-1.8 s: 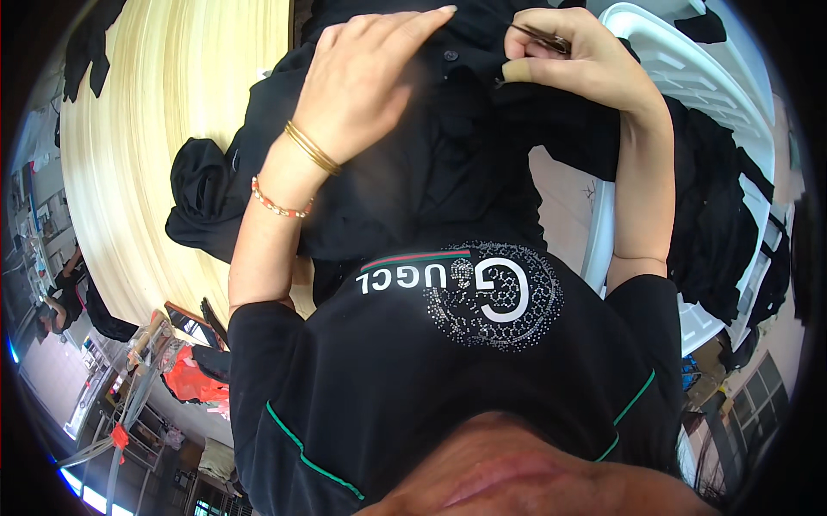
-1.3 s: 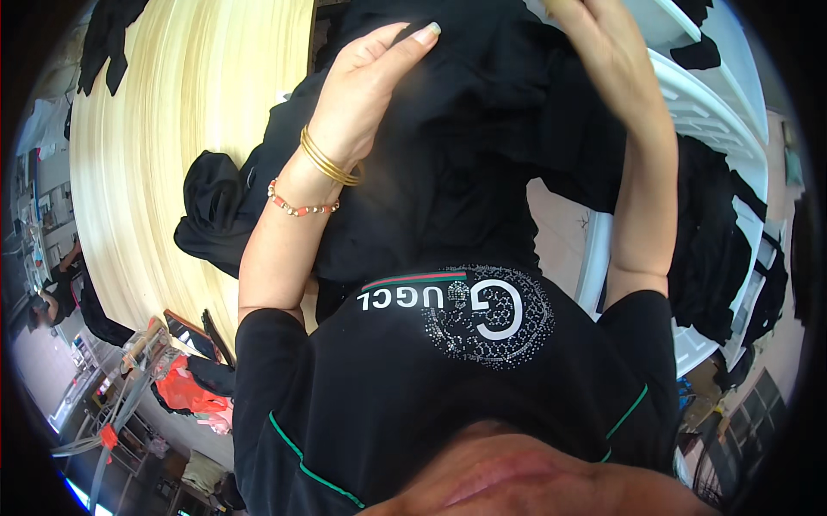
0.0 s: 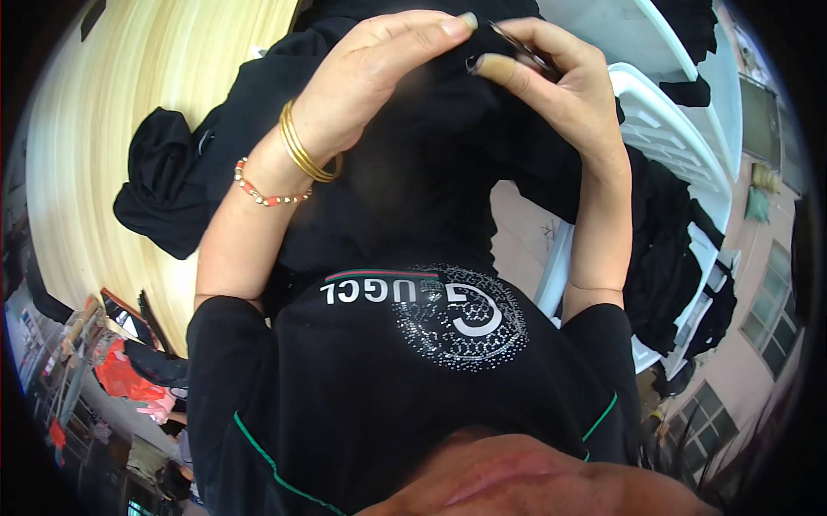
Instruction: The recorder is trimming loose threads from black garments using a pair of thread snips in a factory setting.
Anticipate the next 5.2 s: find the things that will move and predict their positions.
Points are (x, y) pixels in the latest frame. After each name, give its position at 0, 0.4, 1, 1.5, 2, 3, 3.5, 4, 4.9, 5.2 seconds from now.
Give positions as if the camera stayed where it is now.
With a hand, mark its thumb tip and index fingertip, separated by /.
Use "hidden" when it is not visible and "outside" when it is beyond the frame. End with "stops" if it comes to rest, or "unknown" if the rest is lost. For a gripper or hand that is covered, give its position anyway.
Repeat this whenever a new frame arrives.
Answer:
metal thread snips: (527, 52) (569, 30) (510, 46) (537, 35) (557, 24) (487, 21) hidden hidden hidden hidden
black buttoned garment: (413, 129) (429, 110) (420, 129) (431, 133) (419, 128) (401, 139) (255, 88) (125, 70) stops
black garment with white label: hidden hidden hidden hidden hidden hidden (363, 148) (363, 148) (320, 140) (402, 159)
left hand: (434, 33)/(458, 25) (427, 28)/(445, 17) (443, 39)/(462, 27) (457, 42)/(468, 29) (419, 37)/(431, 26) (446, 64)/(457, 49) unknown
right hand: (499, 60)/(498, 35) (535, 32)/(542, 10) (498, 58)/(484, 23) (507, 46)/(505, 14) (536, 23)/(543, 12) (496, 31)/(489, 1) (653, 27)/(659, 16) (643, 28)/(645, 12) (620, 4)/outside (614, 5)/outside

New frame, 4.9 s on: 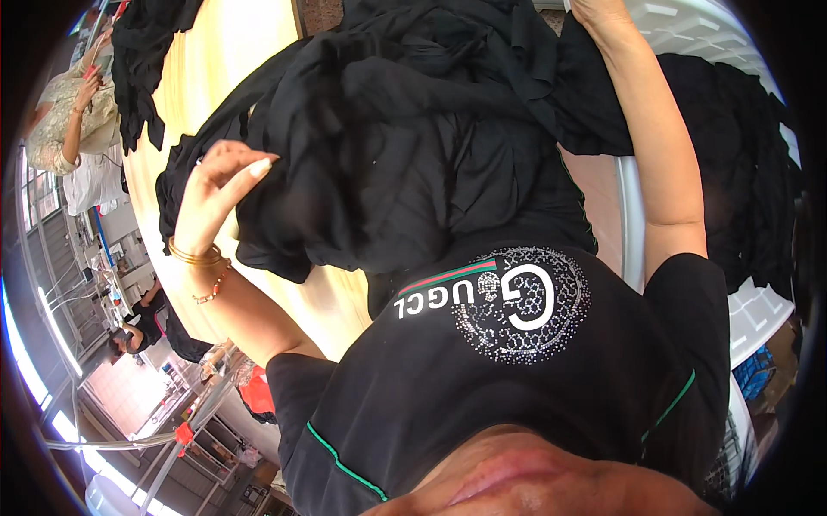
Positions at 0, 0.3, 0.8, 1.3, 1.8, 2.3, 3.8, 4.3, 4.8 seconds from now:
metal thread snips: hidden hidden hidden hidden hidden hidden hidden outside (459, 33)
black garment with white label: (375, 161) (442, 154) (394, 103) (414, 90) (405, 139) (403, 116) (436, 71) (431, 123) (432, 124)
left hand: (262, 172)/(264, 162) (500, 23)/outside (504, 30)/(497, 14) outside (350, 152)/(349, 135) (464, 128)/(463, 114) unknown

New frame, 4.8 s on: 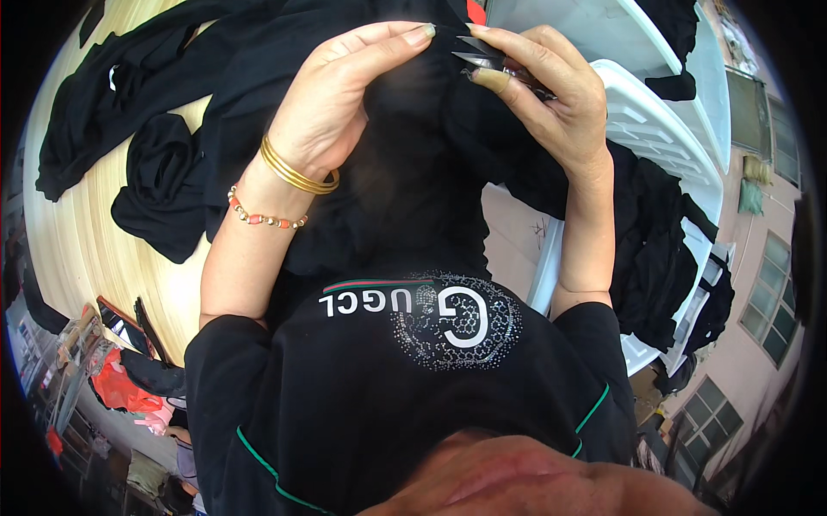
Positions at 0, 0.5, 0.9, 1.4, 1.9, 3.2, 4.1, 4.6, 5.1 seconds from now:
metal thread snips: (501, 62) (487, 56) (522, 69) (589, 46) (519, 75) (508, 68) (456, 70) hidden hidden
black garment with white label: (407, 129) (407, 129) (423, 142) (439, 143) (427, 159) (415, 146) (395, 141) hidden (130, 60)
left hand: (412, 38)/(432, 28) (421, 44)/(444, 38) (444, 53)/(462, 43) (448, 90)/(463, 71) (444, 77)/(454, 57) (371, 40)/(388, 36) (345, 27)/(353, 22) unknown
right hand: (479, 78)/(478, 30) (479, 76)/(473, 38) (477, 87)/(479, 69) (550, 41)/(551, 38) (500, 93)/(487, 49) (495, 90)/(488, 45) (459, 81)/(447, 47) (607, 41)/(628, 16) (583, 36)/(603, 5)

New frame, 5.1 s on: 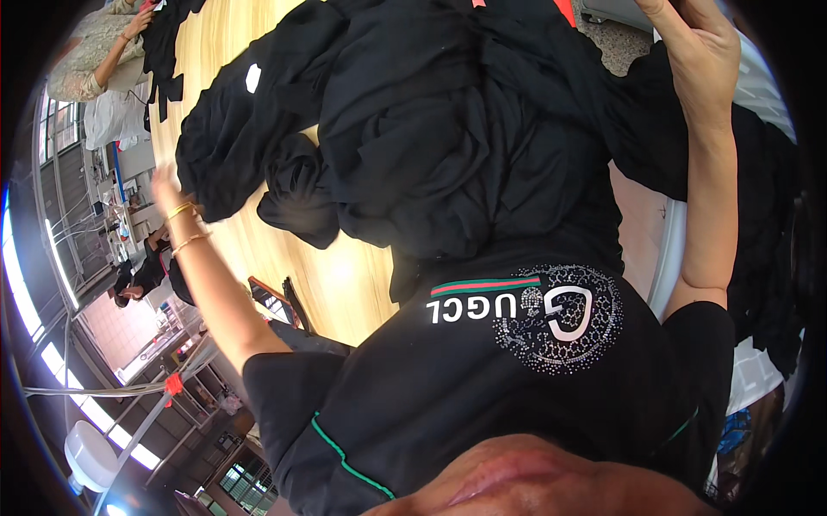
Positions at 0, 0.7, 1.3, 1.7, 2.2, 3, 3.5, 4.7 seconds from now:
metal thread snips: hidden hidden hidden (551, 51) (564, 41) (586, 26) (587, 26) hidden
black garment with buttons and tag: (420, 148) (420, 148) (263, 56) (278, 141) (429, 232) (440, 199) (445, 209) (408, 220)
left hand: (176, 164)/(168, 161) (406, 63)/(393, 29) unknown
right hand: outside outside outside (525, 93)/(510, 61) (781, 181)/(746, 157) (561, 37)/(557, 50) (563, 42)/(558, 51) (499, 109)/(494, 108)

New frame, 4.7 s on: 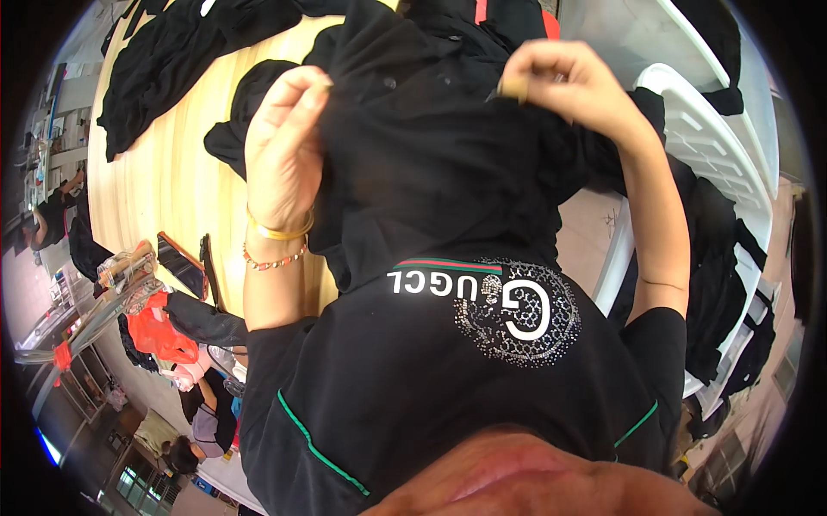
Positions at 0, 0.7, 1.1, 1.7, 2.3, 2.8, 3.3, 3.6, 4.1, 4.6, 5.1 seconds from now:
metal thread snips: hidden (462, 23) outside (597, 8) (543, 22) (539, 22) (541, 23) (540, 23) (627, 17) (565, 25) (552, 24)
black garment with buttons and tag: (433, 148) (414, 145) (465, 138) (495, 99) (488, 94) (485, 101) (484, 104) (482, 108) (481, 98) (480, 106) (489, 110)
left hand: (314, 93)/(322, 74) (383, 84)/(361, 52) (506, 13)/(474, 1) (513, 1)/(531, 4) outside/(508, 0) outside/(505, 1) outside/(509, 4) (483, 4)/(507, 5) (483, 2)/outside (501, 11)/(515, 6) (502, 19)/(518, 12)
right hand: (518, 89)/(512, 88) (456, 58)/(422, 43) outside (568, 6)/(570, 9) (530, 35)/outside (538, 34)/outside (537, 37)/(525, 3) (540, 35)/(526, 5) (595, 20)/(591, 13) (546, 39)/(539, 0) (542, 34)/(533, 0)

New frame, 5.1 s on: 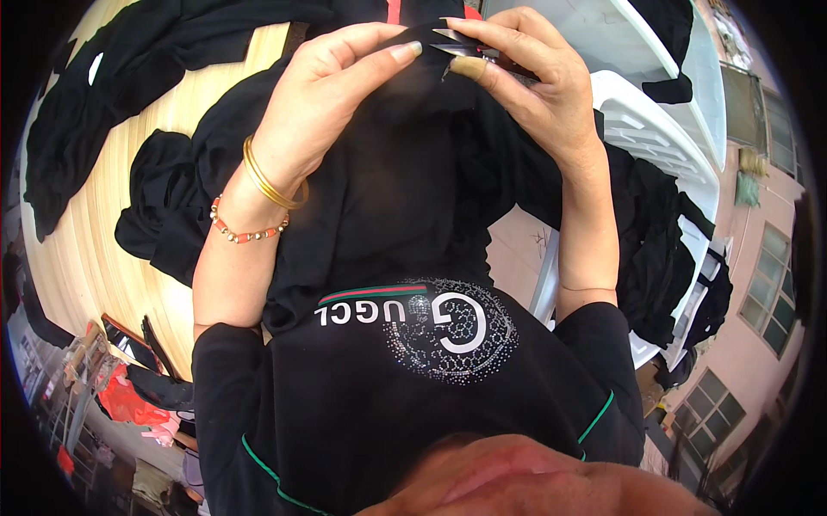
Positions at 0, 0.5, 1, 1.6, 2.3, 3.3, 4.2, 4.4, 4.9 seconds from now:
metal thread snips: (473, 50) (461, 44) (533, 34) (437, 80) (419, 84) hidden hidden outside (505, 11)
black garment with buttons and tag: (394, 174) (400, 169) (391, 179) (386, 190) (386, 190) (123, 178) (75, 193) stops
black garment with white care tag: hidden hidden hidden hidden hidden (386, 234) (408, 212) (384, 165) (355, 179)
left hand: (407, 53)/(429, 37) (402, 51)/(422, 36) (381, 97)/(399, 69) (374, 86)/(381, 95) (372, 94)/(393, 76) unknown
right hand: (460, 63)/(450, 21) (452, 51)/(450, 23) (490, 20)/(497, 36) (444, 94)/(428, 47) (423, 79)/(419, 53) (546, 16)/outside (543, 8)/outside (539, 14)/outside (509, 24)/outside

